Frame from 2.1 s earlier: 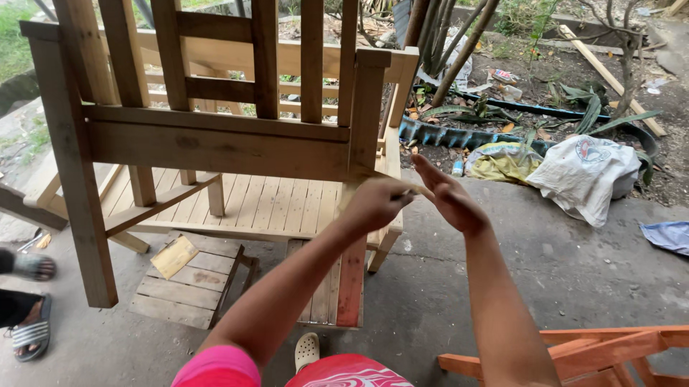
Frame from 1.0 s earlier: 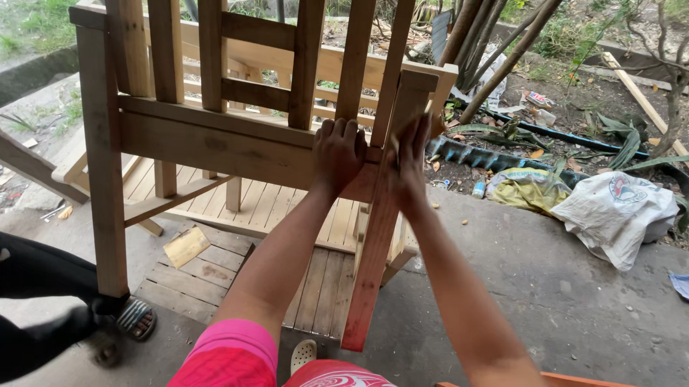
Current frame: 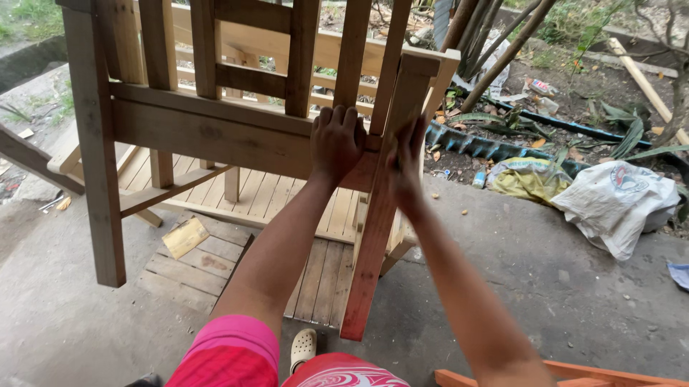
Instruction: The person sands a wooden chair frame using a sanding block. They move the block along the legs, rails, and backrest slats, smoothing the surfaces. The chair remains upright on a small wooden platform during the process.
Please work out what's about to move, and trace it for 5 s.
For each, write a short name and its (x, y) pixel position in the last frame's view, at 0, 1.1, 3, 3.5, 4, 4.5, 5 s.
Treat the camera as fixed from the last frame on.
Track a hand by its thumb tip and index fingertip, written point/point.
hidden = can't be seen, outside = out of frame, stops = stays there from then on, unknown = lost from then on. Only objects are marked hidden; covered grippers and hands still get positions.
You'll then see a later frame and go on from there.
dark gray and tan sandpaper sheet: (394, 146) (394, 170) (408, 184) (399, 225) (388, 236) (404, 197) (418, 172)
left hand: (359, 120)/(354, 116) (367, 124)/(365, 95) (378, 130)/(384, 106) (379, 126)/(384, 104) (369, 172)/(373, 144) (371, 173)/(374, 144) (378, 176)/(382, 148)
right hand: (392, 150)/(406, 120) (383, 183)/(398, 154) (406, 194)/(412, 175) (401, 229)/(387, 224) (403, 212)/(387, 209) (420, 194)/(396, 191) (433, 162)/(408, 161)

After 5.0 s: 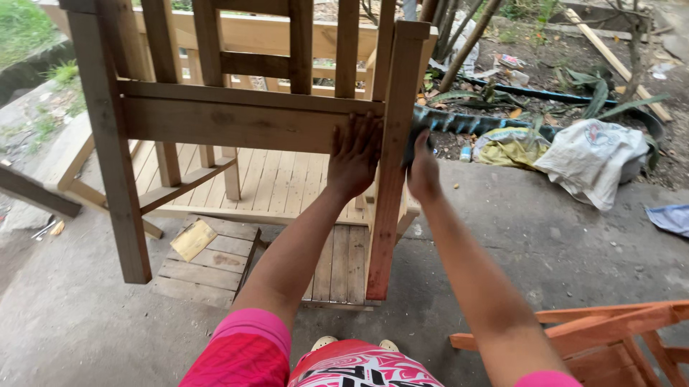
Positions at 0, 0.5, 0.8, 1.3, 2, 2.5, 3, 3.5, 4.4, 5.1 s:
dark gray and tan sandpaper sheet: (415, 142) (408, 144) (402, 194) (399, 165) (394, 197) (403, 150) (398, 147) (401, 116) (381, 149) (369, 122)
left hand: (378, 150)/(378, 122) (374, 150)/(374, 121) (372, 147)/(374, 117) (375, 148)/(370, 119) (376, 155)/(373, 125) (378, 159)/(381, 129) (376, 158)/(380, 127) (368, 163)/(376, 134) (359, 170)/(366, 148) (402, 155)/(403, 133)
right hand: (427, 129)/(403, 134) (419, 133)/(396, 141) (408, 174)/(390, 171) (406, 147)/(390, 141) (377, 202)/(381, 179) (387, 160)/(393, 132) (379, 166)/(388, 138) (378, 148)/(387, 116) (404, 137)/(402, 120) (417, 111)/(396, 106)

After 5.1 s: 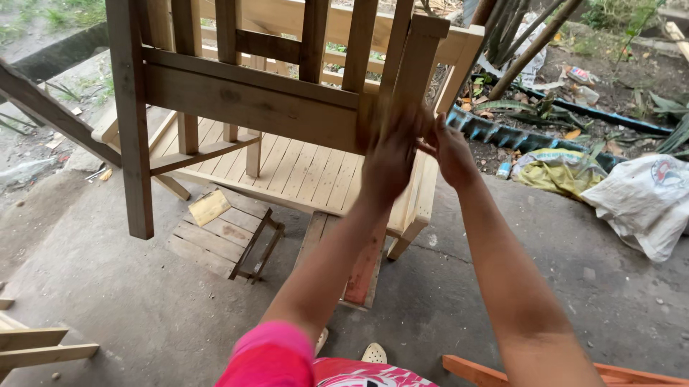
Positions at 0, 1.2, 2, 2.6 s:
dark gray and tan sandpaper sheet: (382, 120) (361, 178) (355, 193) (380, 153)
left hand: (410, 159)/(416, 136) (385, 202)/(387, 183) (385, 201)/(386, 182) (395, 190)/(402, 170)
right hand: (437, 115)/(419, 107) (410, 172)/(381, 175) (405, 171)/(379, 179) (419, 177)/(388, 183)

